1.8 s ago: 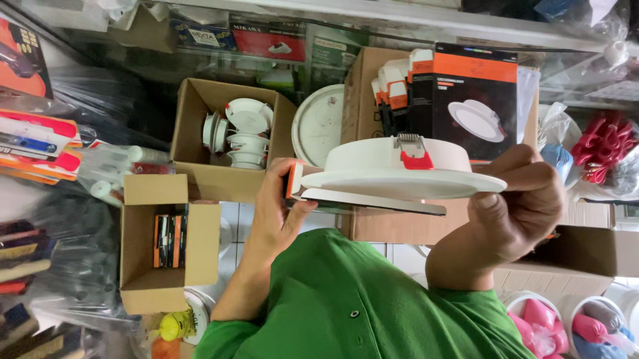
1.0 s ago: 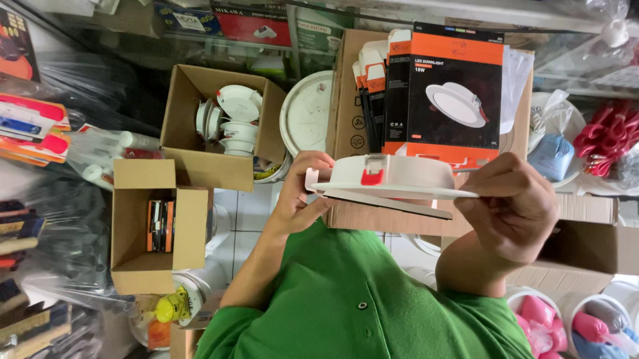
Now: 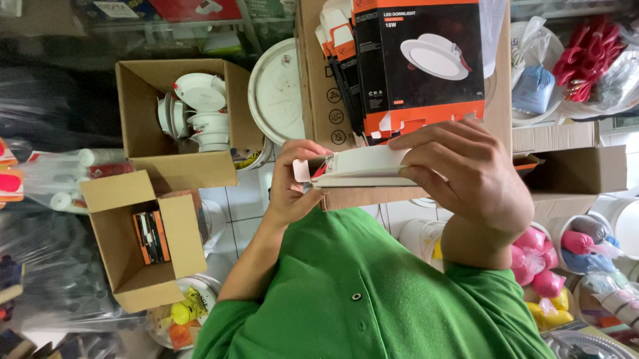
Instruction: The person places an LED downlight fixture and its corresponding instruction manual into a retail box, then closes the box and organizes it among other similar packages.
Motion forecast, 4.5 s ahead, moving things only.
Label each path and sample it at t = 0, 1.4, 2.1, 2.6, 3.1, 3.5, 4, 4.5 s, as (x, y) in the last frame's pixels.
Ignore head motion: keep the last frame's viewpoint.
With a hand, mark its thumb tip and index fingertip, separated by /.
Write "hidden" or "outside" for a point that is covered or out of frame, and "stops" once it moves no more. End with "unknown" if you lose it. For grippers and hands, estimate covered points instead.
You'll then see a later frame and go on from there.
black and orange downlight retail box: (364, 181) (377, 182) (376, 182) (380, 184) (379, 182) (382, 173) (376, 171) (362, 173)
left hand: (330, 187)/(311, 156) (329, 187)/(318, 158) (332, 183)/(321, 159) (331, 185)/(321, 161) (332, 186)/(321, 161) (328, 180)/(324, 161) (317, 177)/(312, 146) (300, 140)/(313, 122)
right hand: (399, 168)/(415, 163) (408, 186)/(421, 155) (410, 183)/(418, 165) (418, 189)/(432, 157) (412, 191)/(425, 160) (429, 185)/(430, 153) (431, 171)/(427, 155) (379, 210)/(388, 161)

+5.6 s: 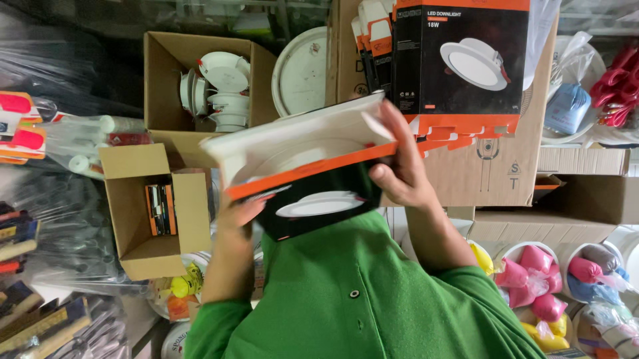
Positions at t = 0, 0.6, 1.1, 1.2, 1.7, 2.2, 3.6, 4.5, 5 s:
white round LED downlight: (310, 153) (383, 152) (383, 158) (382, 160) hidden hidden hidden hidden hidden
black and orange downlight retail box: (312, 179) (385, 161) (390, 162) (390, 163) (386, 160) stops
left hand: (266, 199)/(245, 143) (336, 150)/(342, 139) (341, 156)/(346, 145) (336, 157)/(343, 148) (336, 152)/(337, 131) (345, 149)/(346, 129) (347, 157)/(349, 150) (350, 160)/(352, 151) (352, 158)/(351, 149)
right hand: (377, 166)/(396, 107) (448, 170)/(445, 153) (442, 169)/(445, 157) (441, 171)/(452, 159) (435, 168)/(448, 166) (449, 175)/(461, 165) (422, 172)/(448, 155) (393, 171)/(406, 164) (393, 170)/(402, 170)

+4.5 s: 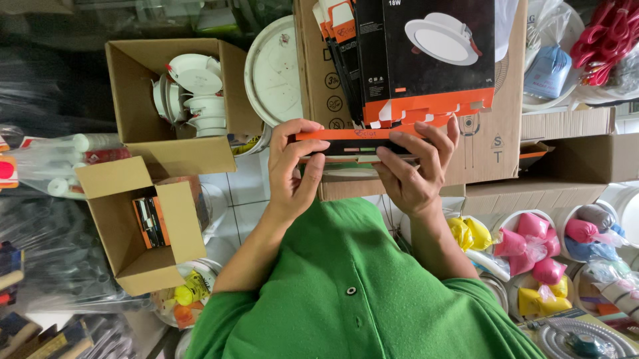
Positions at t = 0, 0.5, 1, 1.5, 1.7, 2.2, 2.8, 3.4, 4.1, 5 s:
black and orange downlight retail box: (363, 149) (363, 147) (363, 149) (361, 149) (359, 155) (360, 155) (314, 194) (176, 255) (131, 257) (140, 232)
left hand: (322, 154)/(323, 145) (324, 152)/(323, 143) (325, 154)/(326, 145) (329, 158)/(327, 151) (330, 161)/(328, 154) (322, 166)/(323, 141) (231, 227)/(237, 197) (151, 301)/(115, 293) (138, 278)/(114, 285) (155, 251)/(134, 258)
right hand: (371, 161)/(382, 153) (371, 159)/(379, 159) (373, 156)/(377, 159) (378, 157)/(391, 150) (374, 158)/(389, 147) (375, 164)/(390, 141) (350, 217)/(359, 172) (189, 253)/(151, 236) (115, 242)/(85, 245) (118, 217)/(83, 223)

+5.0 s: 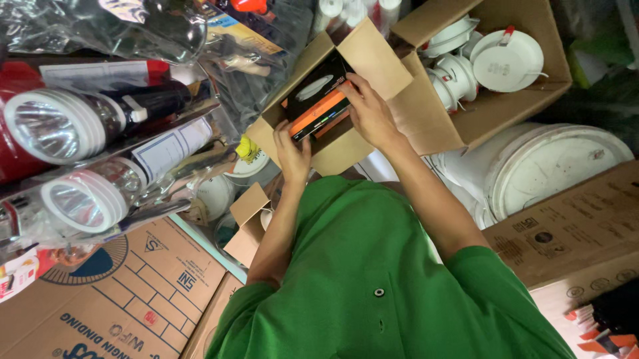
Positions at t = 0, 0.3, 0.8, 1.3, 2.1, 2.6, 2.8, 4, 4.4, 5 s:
black and orange downlight retail box: (321, 114) (316, 117) (303, 99) (307, 100) (320, 137) stops
left hand: (306, 135)/(290, 123) (305, 137)/(288, 124) (307, 131)/(270, 112) (316, 136)/(276, 114) (425, 199)/(439, 177) (521, 269)/(546, 256) (573, 328)/(605, 320) outside outside outside
right hand: (351, 104)/(335, 80) (340, 97)/(320, 67) (310, 118)/(311, 50) (319, 123)/(317, 64) (438, 203)/(451, 176) (549, 332)/(584, 319) outside outside outside outside

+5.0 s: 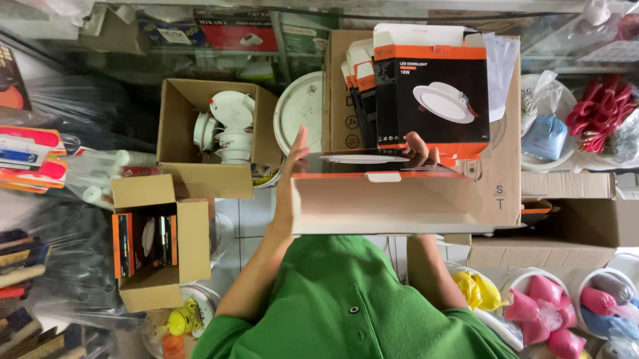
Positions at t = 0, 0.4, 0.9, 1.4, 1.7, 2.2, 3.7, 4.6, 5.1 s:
black and orange downlight retail box: (379, 189) (339, 163) (309, 144) (352, 181) (362, 160) (367, 139) (349, 191) (303, 159) (313, 171)
left hand: (299, 169)/(311, 150) (310, 185)/(305, 179) (291, 190)/(293, 185) (304, 206)/(300, 209) (306, 205)/(304, 191) (299, 204)/(299, 206) (285, 195)/(282, 157) (235, 162)/(242, 131) (276, 197)/(245, 173)
right hand: (398, 175)/(411, 139) (392, 170)/(402, 145) (388, 169)/(402, 141) (422, 203)/(416, 170) (423, 177)/(412, 161) (401, 164)/(406, 146) (369, 196)/(369, 162) (373, 213)/(343, 149) (392, 147)/(338, 139)

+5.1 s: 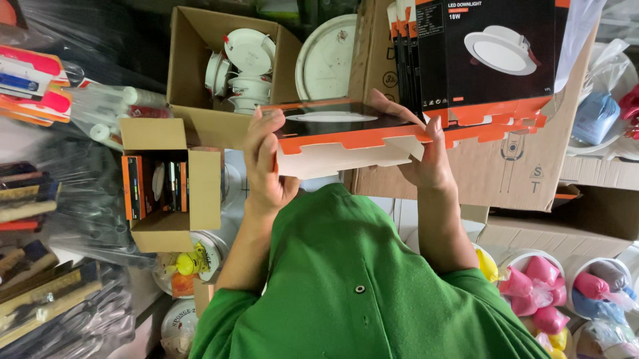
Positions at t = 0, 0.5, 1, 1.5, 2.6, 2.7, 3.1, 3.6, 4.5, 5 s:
black and orange downlight retail box: (344, 135) (346, 139) (376, 147) (376, 138) (383, 146) (381, 146) (383, 145) (383, 149) stops
left hand: (301, 160)/(271, 129) (300, 149)/(261, 112) (315, 158)/(292, 128) (311, 146)/(321, 120) (315, 138)/(329, 131) (313, 137)/(325, 133) (315, 154)/(322, 139) (329, 151)/(325, 151) (330, 145)/(326, 130) (341, 145)/(337, 130)
right hand: (442, 115)/(374, 101) (389, 158)/(401, 116) (427, 165)/(474, 129) (431, 148)/(445, 130) (449, 181)/(429, 166) (444, 178)/(426, 165) (448, 158)/(455, 139) (459, 151)/(444, 142) (464, 147)/(461, 127) (435, 144)/(448, 137)

